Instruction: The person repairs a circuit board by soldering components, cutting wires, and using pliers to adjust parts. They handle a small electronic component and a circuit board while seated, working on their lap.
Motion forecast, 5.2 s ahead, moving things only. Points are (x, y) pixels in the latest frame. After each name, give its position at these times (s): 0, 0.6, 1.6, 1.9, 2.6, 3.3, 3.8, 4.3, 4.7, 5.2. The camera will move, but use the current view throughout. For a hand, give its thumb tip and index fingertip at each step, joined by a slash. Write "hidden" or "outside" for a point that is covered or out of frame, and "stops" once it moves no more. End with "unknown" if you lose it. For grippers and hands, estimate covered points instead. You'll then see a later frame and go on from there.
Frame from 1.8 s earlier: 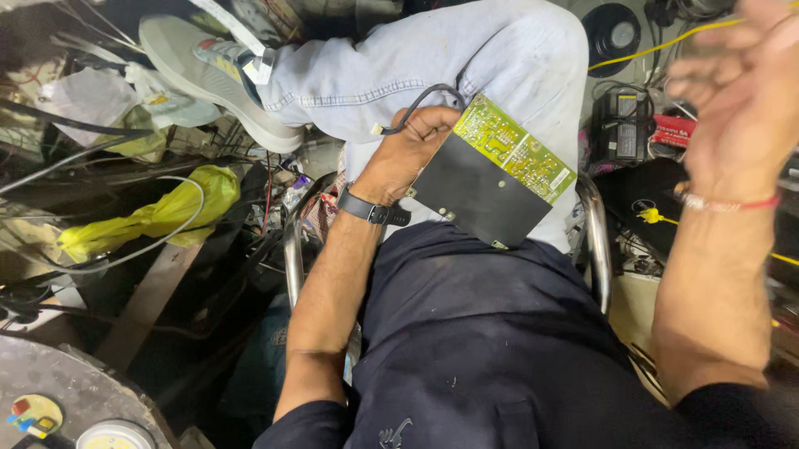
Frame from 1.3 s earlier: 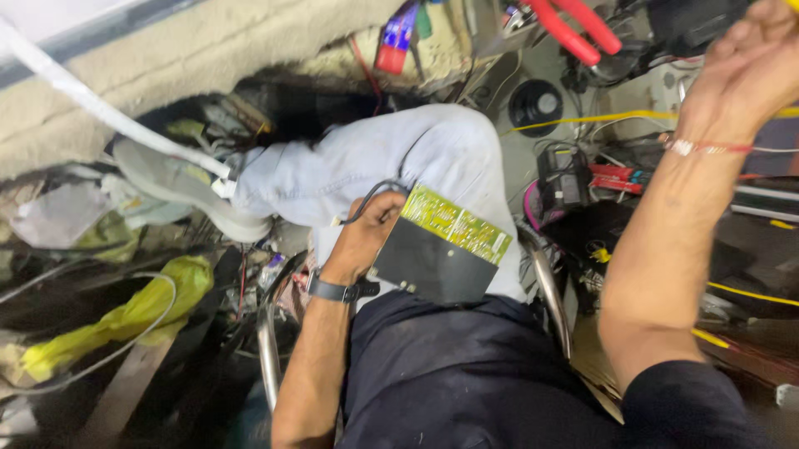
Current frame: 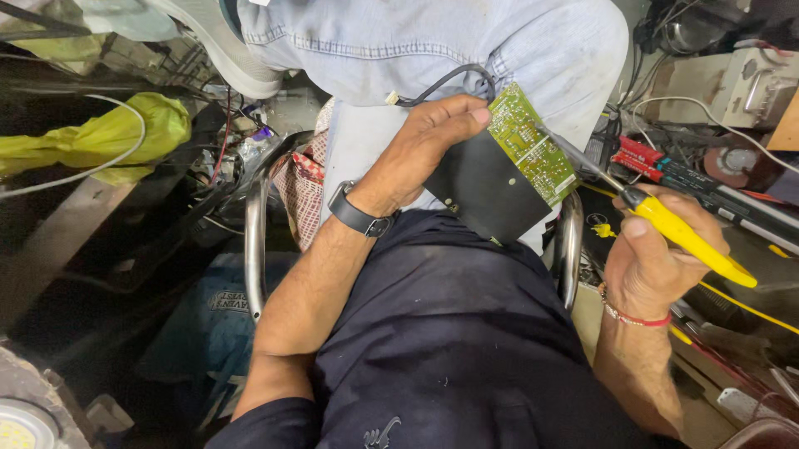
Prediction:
yellow soldering iron: (647, 208) (626, 201) (590, 237) (578, 247) (548, 251) (559, 255) (641, 235) (619, 213) (617, 210) (643, 201)
right hand: (635, 222)/(667, 205) (619, 217)/(647, 200) (572, 236)/(602, 236) (561, 245)/(587, 249) (536, 249)/(560, 249) (545, 251)/(570, 252) (629, 255)/(668, 232) (624, 231)/(637, 211) (615, 226)/(629, 208) (642, 221)/(657, 200)

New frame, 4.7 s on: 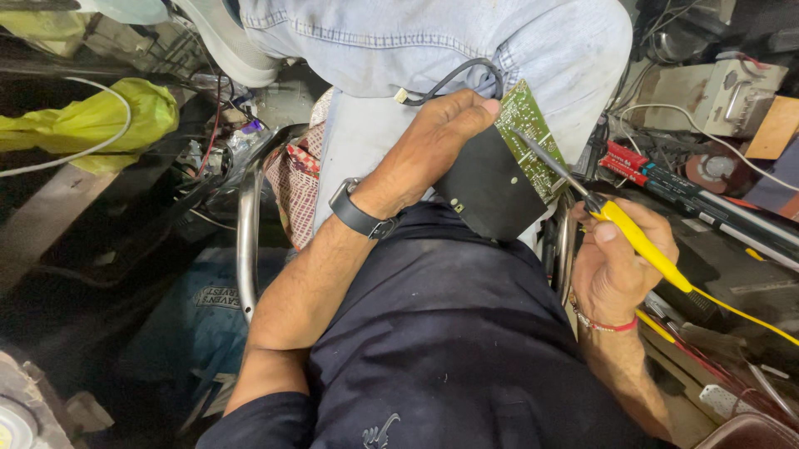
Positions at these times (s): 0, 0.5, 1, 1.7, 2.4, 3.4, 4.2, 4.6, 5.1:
circuit board with black sheet and cable: (503, 162) (508, 165) (507, 167) (495, 176) (467, 167) stops
yellow soldering iron: (609, 212) (635, 204) (629, 210) (613, 210) (594, 190) (619, 183) (600, 187) (595, 195) (594, 195)
left hand: (492, 107)/(501, 126) (484, 110)/(504, 119) (496, 123)/(506, 115) (474, 145)/(478, 139) (450, 123)/(458, 114) (454, 121)/(462, 109) (459, 125)/(465, 111) (455, 132)/(463, 116) (454, 132)/(462, 118)
right hand: (608, 228)/(620, 211) (634, 224)/(648, 203) (620, 227)/(645, 206) (605, 227)/(623, 203) (592, 212)/(605, 185) (618, 207)/(629, 179) (600, 208)/(614, 180) (591, 215)/(609, 190) (593, 215)/(607, 189)

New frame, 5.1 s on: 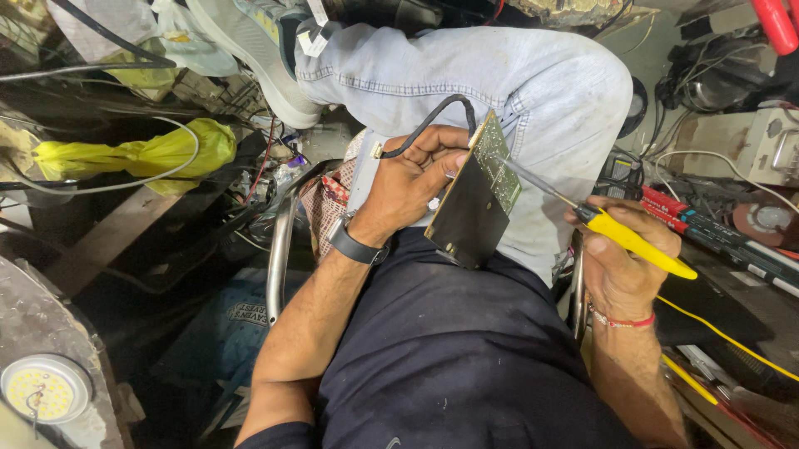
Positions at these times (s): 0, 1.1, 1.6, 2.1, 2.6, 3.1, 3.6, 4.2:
yellow soldering iron: (599, 222) (588, 229) (588, 234) (596, 229) (592, 229) (595, 232) (602, 224) (593, 243)
right hand: (598, 241)/(613, 217) (580, 247)/(599, 222) (578, 250)/(599, 227) (591, 248)/(609, 223) (587, 249)/(603, 223) (587, 250)/(602, 225) (595, 245)/(613, 219) (578, 255)/(603, 236)

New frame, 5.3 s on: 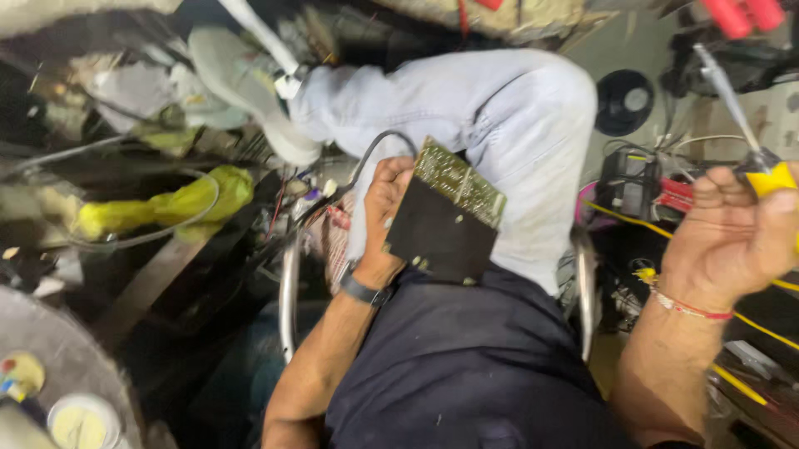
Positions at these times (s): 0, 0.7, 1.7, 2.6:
circuit board with black sheet and cable: (446, 215) (444, 229) (554, 243) (553, 201)
yellow soldering iron: (768, 177) outside outside hidden
small electronic component: hidden hidden (435, 188) (425, 150)
left hand: (414, 183)/(411, 165) (402, 193)/(408, 182) (433, 190)/(435, 180) (420, 165)/(417, 142)
right hand: (781, 197)/(771, 180) outside (598, 211)/(631, 131) (601, 235)/(607, 197)

